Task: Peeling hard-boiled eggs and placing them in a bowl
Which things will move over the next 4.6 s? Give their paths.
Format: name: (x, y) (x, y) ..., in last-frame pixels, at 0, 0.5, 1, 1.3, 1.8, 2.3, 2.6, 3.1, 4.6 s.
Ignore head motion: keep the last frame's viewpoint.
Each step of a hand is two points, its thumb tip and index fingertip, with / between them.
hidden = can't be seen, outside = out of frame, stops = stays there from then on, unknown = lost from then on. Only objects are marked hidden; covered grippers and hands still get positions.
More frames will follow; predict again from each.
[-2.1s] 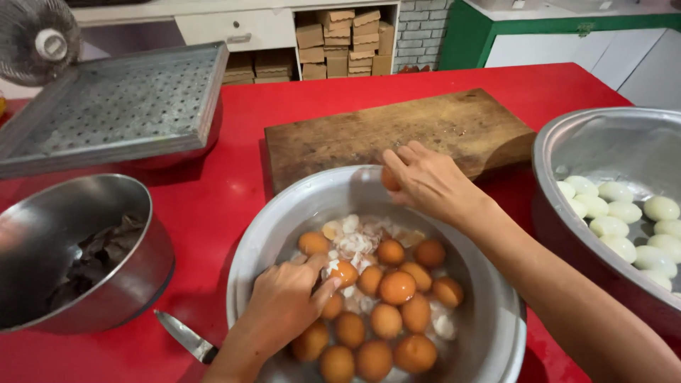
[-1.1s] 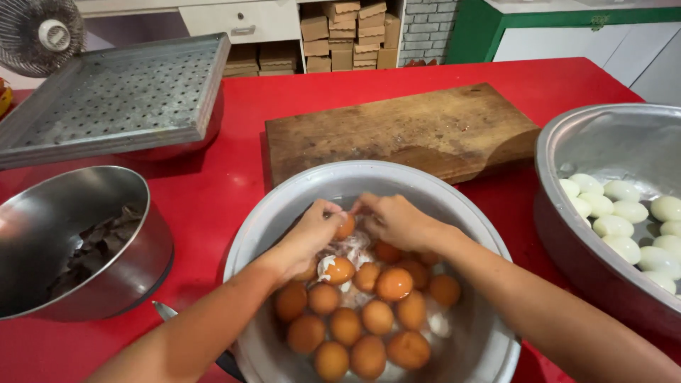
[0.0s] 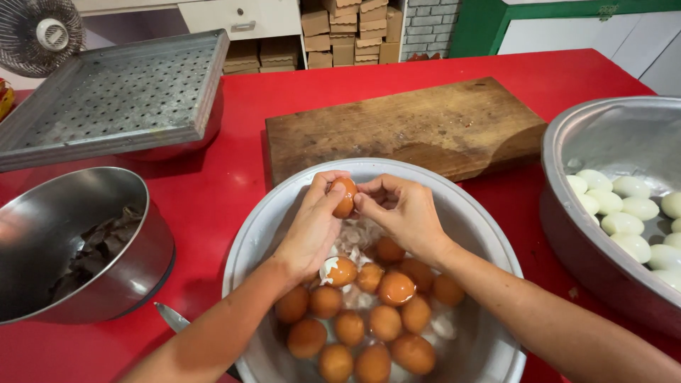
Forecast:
hard-boiled egg: (342, 197) (345, 198) (346, 203) (349, 204) (348, 214) (353, 201) (350, 198) (354, 199) (349, 201)
left hand: (343, 188)/(350, 175) (345, 191)/(348, 176) (358, 213)/(349, 185) (369, 217)/(348, 185) (360, 229)/(347, 200) (369, 213)/(347, 186) (367, 209)/(343, 181) (368, 205)/(353, 183) (350, 190)/(350, 180)
right hand: (348, 199)/(352, 191) (362, 186)/(360, 192) (361, 190)/(360, 191) (367, 189)/(363, 190) (363, 206)/(361, 208) (369, 193)/(366, 191) (366, 186)/(363, 188) (374, 192)/(370, 189) (366, 187)/(359, 187)

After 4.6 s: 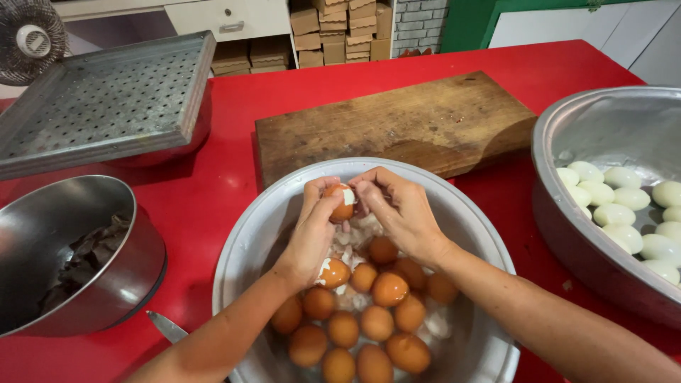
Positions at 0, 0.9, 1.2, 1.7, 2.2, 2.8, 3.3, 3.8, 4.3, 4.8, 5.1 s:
hard-boiled egg: (338, 202) (337, 226) (333, 215) (334, 202) (327, 203) (329, 210) (329, 213) (326, 204) (331, 206) stops
left hand: (340, 192)/(340, 181) (338, 211)/(339, 219) (336, 185)/(343, 201) (332, 188)/(341, 189) (322, 188)/(329, 188) (328, 191)/(334, 197) (329, 197)/(328, 196) (326, 197)/(322, 185) (328, 191)/(326, 183) (332, 191)/(334, 193) (324, 189)/(327, 193)
right hand: (355, 188)/(348, 187) (361, 234)/(360, 231) (345, 215)/(342, 201) (348, 212)/(352, 204) (363, 235)/(368, 228) (344, 216)/(347, 215) (351, 210)/(354, 210) (337, 204)/(339, 207) (346, 197)/(341, 197) (350, 203)/(348, 202) (342, 203)/(343, 197)

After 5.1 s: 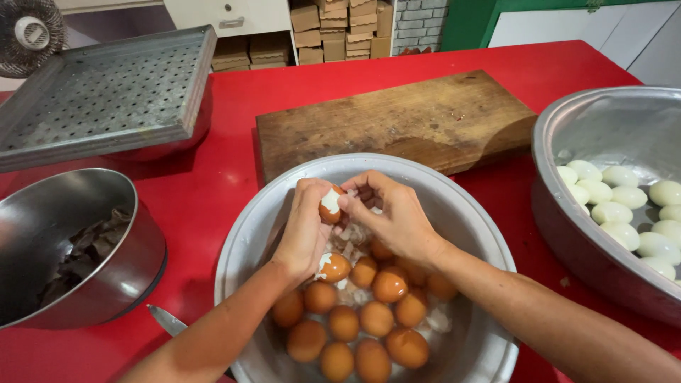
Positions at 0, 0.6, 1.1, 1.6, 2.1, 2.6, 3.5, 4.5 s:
left hand: (326, 184)/(329, 188) (328, 185)/(330, 186) (332, 185)/(332, 188) (333, 192)/(337, 200) (345, 202)/(349, 207) (335, 192)/(343, 195) (328, 194)/(336, 195) (326, 183)/(334, 195)

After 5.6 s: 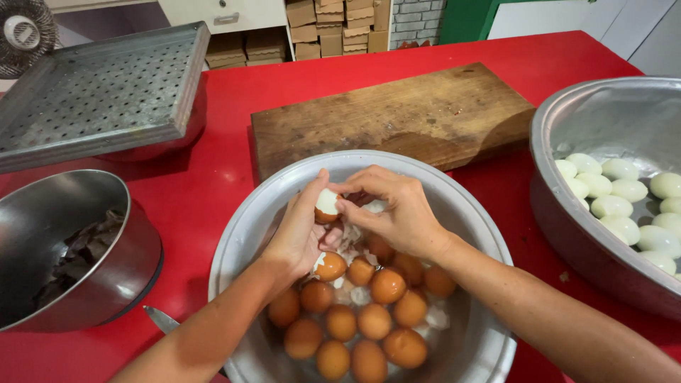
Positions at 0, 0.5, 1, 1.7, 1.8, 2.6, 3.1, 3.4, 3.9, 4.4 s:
left hand: (327, 168)/(345, 191) (330, 176)/(336, 193) (329, 176)/(338, 192) (325, 165)/(331, 193) (326, 162)/(330, 193) (320, 161)/(336, 196) (334, 167)/(337, 199) (333, 167)/(337, 187) (338, 172)/(333, 188) (343, 179)/(339, 192)
right hand: (337, 204)/(334, 189) (350, 197)/(347, 191) (338, 199)/(338, 188) (335, 205)/(339, 190) (340, 204)/(340, 190) (347, 201)/(346, 191) (343, 196)/(339, 189) (357, 187)/(354, 181) (339, 199)/(340, 187) (362, 190)/(357, 184)

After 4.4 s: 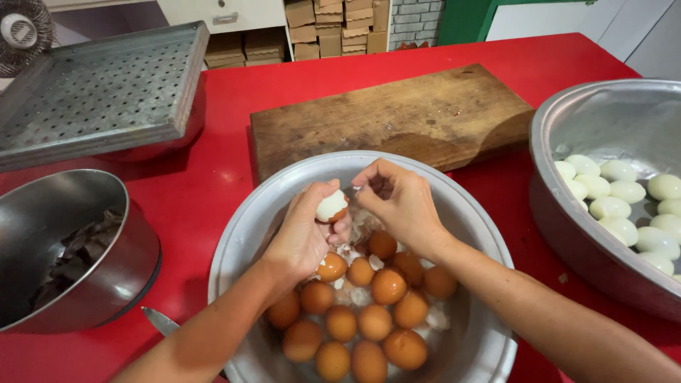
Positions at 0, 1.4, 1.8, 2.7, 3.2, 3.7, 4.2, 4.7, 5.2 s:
left hand: (342, 180)/(338, 193) (331, 168)/(341, 195) (332, 171)/(338, 194) (331, 172)/(341, 190) (332, 172)/(331, 191) (336, 170)/(338, 196) (336, 178)/(345, 187) (327, 184)/(330, 184) (337, 192)/(339, 188)
right hand: (361, 191)/(356, 185) (338, 202)/(336, 191) (359, 185)/(351, 180) (346, 197)/(347, 189) (357, 188)/(353, 186) (350, 193)/(343, 182) (370, 181)/(361, 172) (382, 170)/(370, 167) (346, 196)/(344, 188)

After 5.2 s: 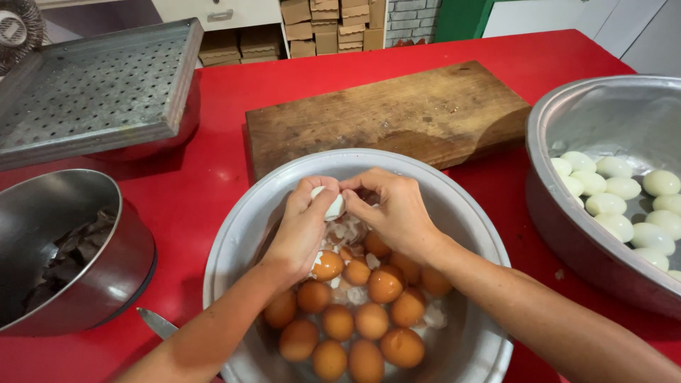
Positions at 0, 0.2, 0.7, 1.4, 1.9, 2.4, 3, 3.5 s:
hard-boiled egg: (328, 202) (331, 202) (328, 204) (317, 212) (324, 206) (386, 153) (581, 185) hidden
left hand: (334, 190)/(336, 186) (334, 186)/(336, 182) (321, 181)/(327, 186) (338, 208)/(329, 198) (322, 185)/(328, 198) (339, 238)/(345, 229) (344, 281)/(359, 228) (348, 310)/(345, 280)
right hand: (343, 194)/(341, 186) (348, 192)/(340, 186) (335, 195)/(333, 178) (367, 200)/(362, 194) (339, 229)/(324, 182) (376, 176)/(389, 135) (566, 197)/(571, 194) (397, 312)/(362, 272)

